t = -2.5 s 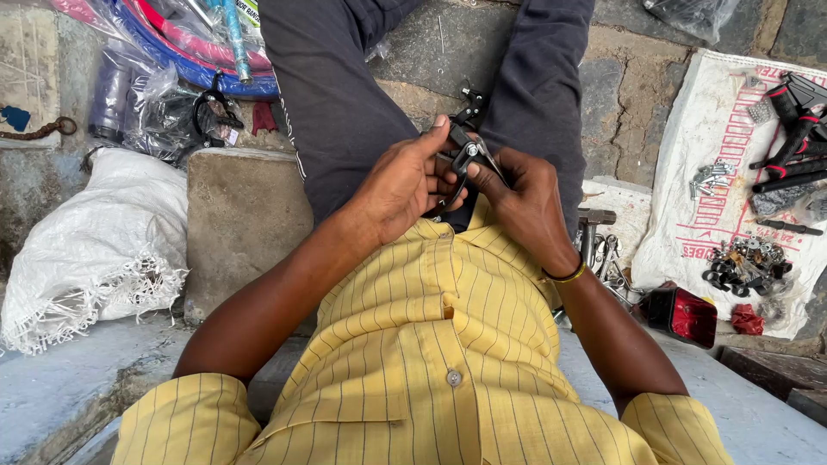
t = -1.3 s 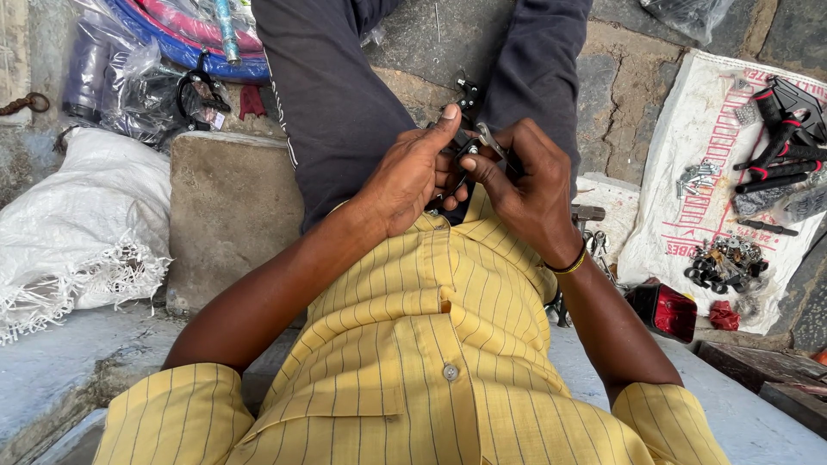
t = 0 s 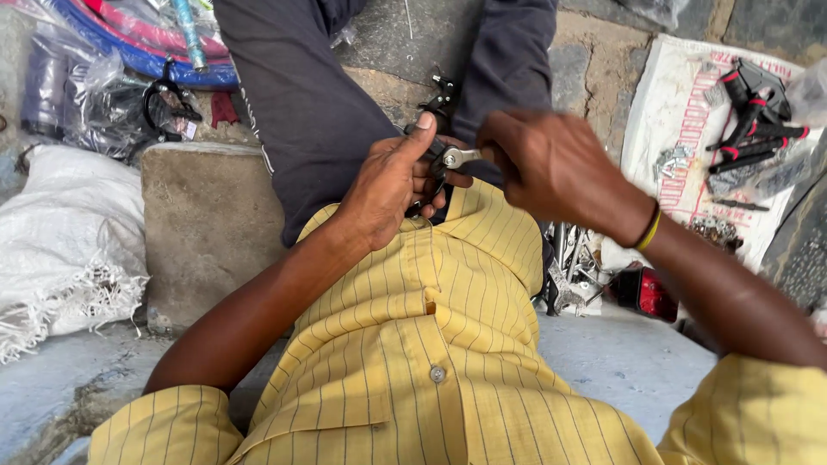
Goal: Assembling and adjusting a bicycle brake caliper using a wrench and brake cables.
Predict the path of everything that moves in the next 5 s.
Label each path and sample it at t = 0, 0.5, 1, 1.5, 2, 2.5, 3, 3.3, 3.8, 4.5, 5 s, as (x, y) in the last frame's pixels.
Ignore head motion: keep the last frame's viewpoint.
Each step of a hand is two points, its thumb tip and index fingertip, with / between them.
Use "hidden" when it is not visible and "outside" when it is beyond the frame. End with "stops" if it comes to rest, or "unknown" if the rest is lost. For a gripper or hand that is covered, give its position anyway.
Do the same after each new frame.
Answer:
black brake caliper: (433, 168) (440, 173) (438, 169) (436, 174) (426, 153) (76, 66) (158, 106) stops
small silver wrench: (470, 156) (471, 158) (475, 165) (476, 156) (512, 140) (628, 99) hidden hidden hidden hidden hidden
pair of black brake levers: (441, 96) (441, 96) (441, 96) (441, 96) (441, 96) (441, 96) (441, 96) (448, 82) (532, 104) (598, 128) (598, 128)
clear plastic parts bag: (650, 10) (650, 10) (650, 10) (650, 10) (650, 10) (650, 10) hidden hidden hidden outside outside
left hand: (423, 115)/(457, 153) (441, 122)/(463, 164) (433, 120)/(465, 150) (443, 126)/(462, 156) (427, 113)/(450, 134) (137, 92)/(122, 99) outside (448, 125)/(460, 72) (539, 130)/(531, 105) (435, 40)/(433, 53) (444, 14)/(445, 23)
right hand: (502, 149)/(495, 147) (497, 140)/(482, 136) (485, 168)/(502, 175) (472, 161)/(504, 161) (512, 152)/(522, 159) (625, 105)/(624, 97) (551, 208)/(548, 212) (525, 200)/(530, 197) (582, 199)/(570, 213) outside outside

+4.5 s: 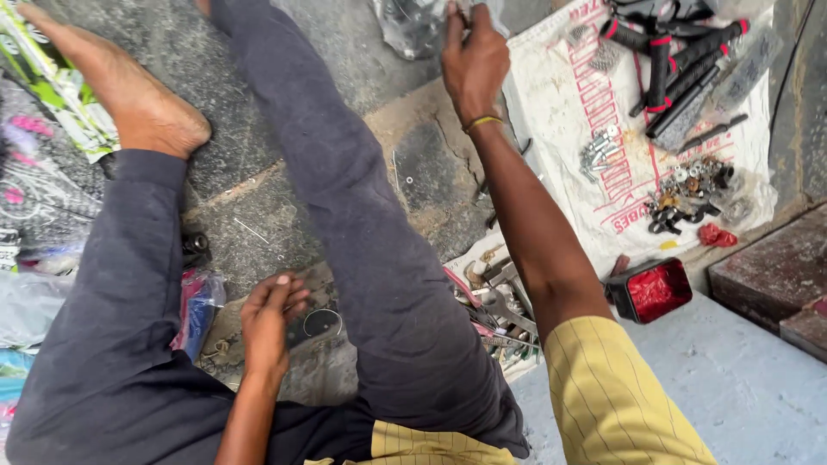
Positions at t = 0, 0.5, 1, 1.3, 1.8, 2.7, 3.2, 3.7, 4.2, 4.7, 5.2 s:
small silver wrench: hidden hidden hidden (262, 345) (304, 307) (332, 238) (365, 197) (326, 237) (317, 276) (349, 237) (323, 255)
clear plastic parts bag: (420, 23) (305, 381) hidden outside (273, 454) outside (300, 341) (298, 318) (231, 443) (233, 355) (247, 311)
left hand: (284, 278)/(293, 275) (259, 349)/(270, 334) (243, 420)/(260, 397) (264, 364)/(239, 359) (301, 323)/(300, 314) (301, 316)/(288, 297) (306, 236)/(294, 224) (314, 245)/(310, 243) (301, 268)/(296, 267) (232, 273)/(229, 267) (232, 267)/(224, 260)
right hand: (450, 9)/(466, 26) (478, 25)/(485, 10) (279, 395)/(310, 378) (252, 358)/(281, 350) (293, 323)/(308, 319) (318, 242)/(325, 246) (352, 197)/(347, 211) (322, 246)/(332, 238) (310, 294)/(307, 277) (338, 244)/(351, 232) (311, 270)/(326, 260)

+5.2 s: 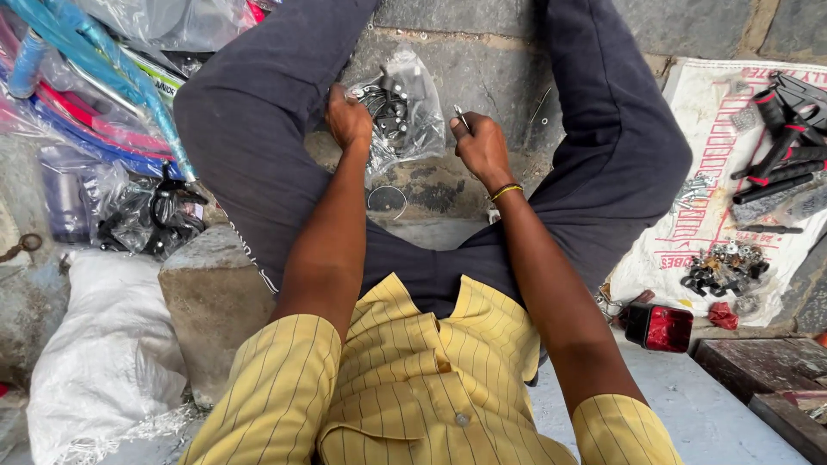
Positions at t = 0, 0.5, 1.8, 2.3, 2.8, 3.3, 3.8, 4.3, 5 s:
clear plastic parts bag: (398, 114) (427, 131) (417, 151) (419, 149) (428, 143) (437, 121) (434, 119) (425, 141) (428, 133)
pair of black brake levers: hidden hidden (430, 144) (499, 88) (517, 82) stops
black brake caliper: hidden hidden hidden hidden (442, 156) (443, 165) (441, 175) (438, 198) (436, 204)
left hand: (351, 97)/(344, 88) (397, 77)/(400, 105) (386, 100)/(382, 109) (379, 97)/(384, 119) (387, 107)/(393, 119) (389, 104)/(404, 130) (417, 134)/(401, 135) (409, 130)/(404, 111) (382, 125)/(390, 103)
right hand: (449, 124)/(457, 129) (458, 119)/(466, 114) (443, 167)/(451, 145) (516, 121)/(512, 121) (454, 135)/(440, 150) (426, 146)/(442, 144) (425, 168)/(438, 162) (428, 213)/(429, 196) (435, 230)/(433, 211)

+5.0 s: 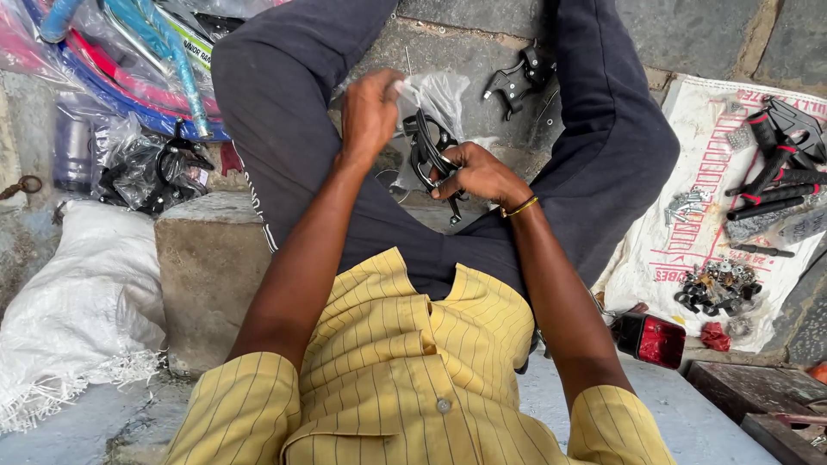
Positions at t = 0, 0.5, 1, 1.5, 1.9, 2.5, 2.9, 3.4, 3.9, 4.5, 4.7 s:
small silver wrench: hidden (487, 159) hidden hidden hidden hidden hidden (501, 138) (515, 100) hidden hidden
clear plastic parts bag: (437, 110) (461, 59) (461, 59) (461, 26) (456, 53) (444, 93) (436, 112) (469, 124) (456, 103) (421, 97) (399, 85)
black brake caliper: (439, 165) (482, 122) (609, 114) (500, 83) (549, 88) (529, 110) stops
coiled black brake cable: (426, 145) (470, 109) (593, 76) (524, 53) (557, 98) (537, 116) stops
black brake caliper with white lettering: hidden hidden (456, 56) (456, 56) (449, 62) (462, 91) (452, 116) (491, 87) (487, 78) (536, 65) (514, 63)
left hand: (394, 92)/(404, 73) (440, 113)/(438, 128) (426, 92)/(416, 109) (464, 68)/(401, 49) (419, 75)/(418, 66) (417, 68)/(430, 52) (378, 71)/(373, 66) (439, 140)/(446, 119) (461, 145)/(463, 140) (395, 107)/(391, 87) (384, 137)/(372, 113)
right hand: (435, 199)/(435, 182) (513, 87)/(493, 94) (697, 127)/(651, 140) (479, 90)/(489, 94) (513, 108)/(542, 99) (456, 100)/(455, 84) (446, 143)/(456, 127) (545, 86)/(538, 87) (521, 77)/(516, 72) (464, 87)/(456, 78) (431, 141)/(406, 154)

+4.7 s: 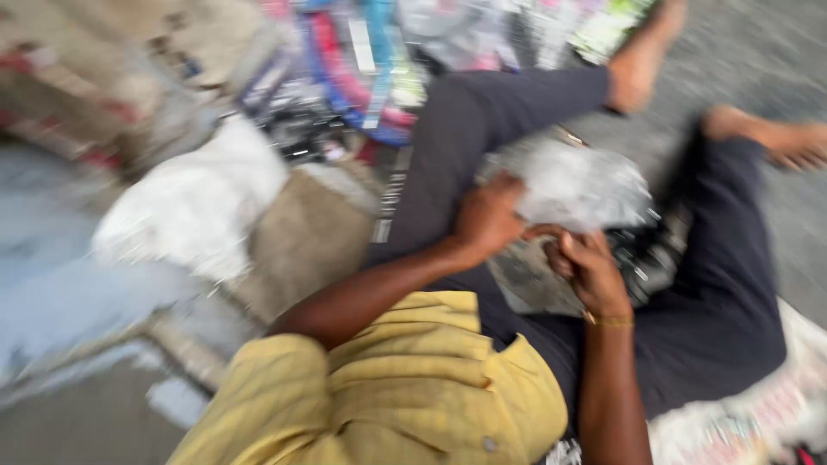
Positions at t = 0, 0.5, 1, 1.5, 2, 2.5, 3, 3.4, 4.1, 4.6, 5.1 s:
clear plastic parts bag: (575, 187) (510, 206) (2, 258) hidden hidden hidden hidden hidden hidden hidden hidden
coiled black brake cable: (642, 258) (642, 258) (642, 258) (642, 258) (642, 258) (649, 276) (633, 259) (744, 309) hidden hidden hidden
black brake caliper with white lettering: (642, 216) (597, 187) (597, 187) (597, 187) (597, 187) (597, 187) (597, 187) (597, 187) (597, 187) (585, 171) (578, 198)
white woven sack: (194, 200) (194, 200) (194, 200) (209, 199) (218, 208) (299, 187) stops
left hand: (519, 212)/(522, 190) (487, 223)/(491, 198) (0, 240)/(3, 271) (221, 192)/(225, 186) (366, 92)/(378, 89) unknown
right hand: (564, 239)/(534, 236) (512, 237)/(508, 230) (264, 265)/(247, 251) (245, 231)/(252, 236) (264, 250)/(254, 251) (638, 228)/(643, 230) (642, 243)/(642, 257) (815, 384)/(776, 377) outside (620, 314)/(610, 313) (593, 247)/(571, 235)

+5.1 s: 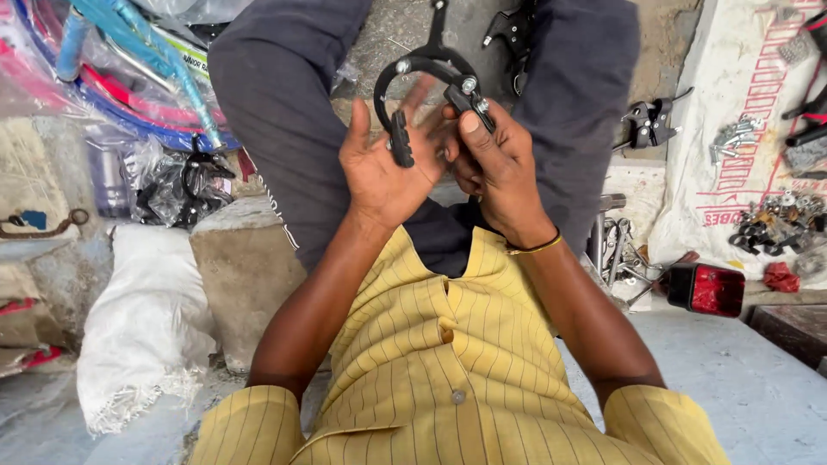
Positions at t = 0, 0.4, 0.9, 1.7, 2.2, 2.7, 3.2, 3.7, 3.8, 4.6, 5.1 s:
small silver wrench: (550, 159) (539, 168) (530, 150) (581, 114) (569, 145) (575, 130) (574, 133) (550, 172) (568, 152) (535, 159) (514, 184)
black brake caliper with white lettering: (429, 78) (420, 104) (438, 125) (471, 168) (489, 193) (496, 197) (493, 195) (477, 183) (481, 183) (481, 188) (467, 196)
left hand: (366, 113)/(418, 80) (387, 146)/(441, 73) (445, 153)/(468, 138) (468, 218)/(482, 199) (469, 246)/(492, 191) (479, 255)/(497, 196) (478, 251)/(495, 191) (481, 231)/(490, 212) (483, 228)/(494, 210) (482, 227)/(488, 218) (467, 238)/(477, 231)
right hand: (470, 121)/(448, 121) (522, 183)/(529, 178) (533, 161)/(520, 153) (546, 133)/(555, 120) (556, 164)/(565, 149) (553, 145)/(575, 165) (548, 150)/(566, 157) (552, 153)/(542, 142) (556, 157)/(528, 150) (550, 143)/(525, 151) (528, 186)/(519, 177)

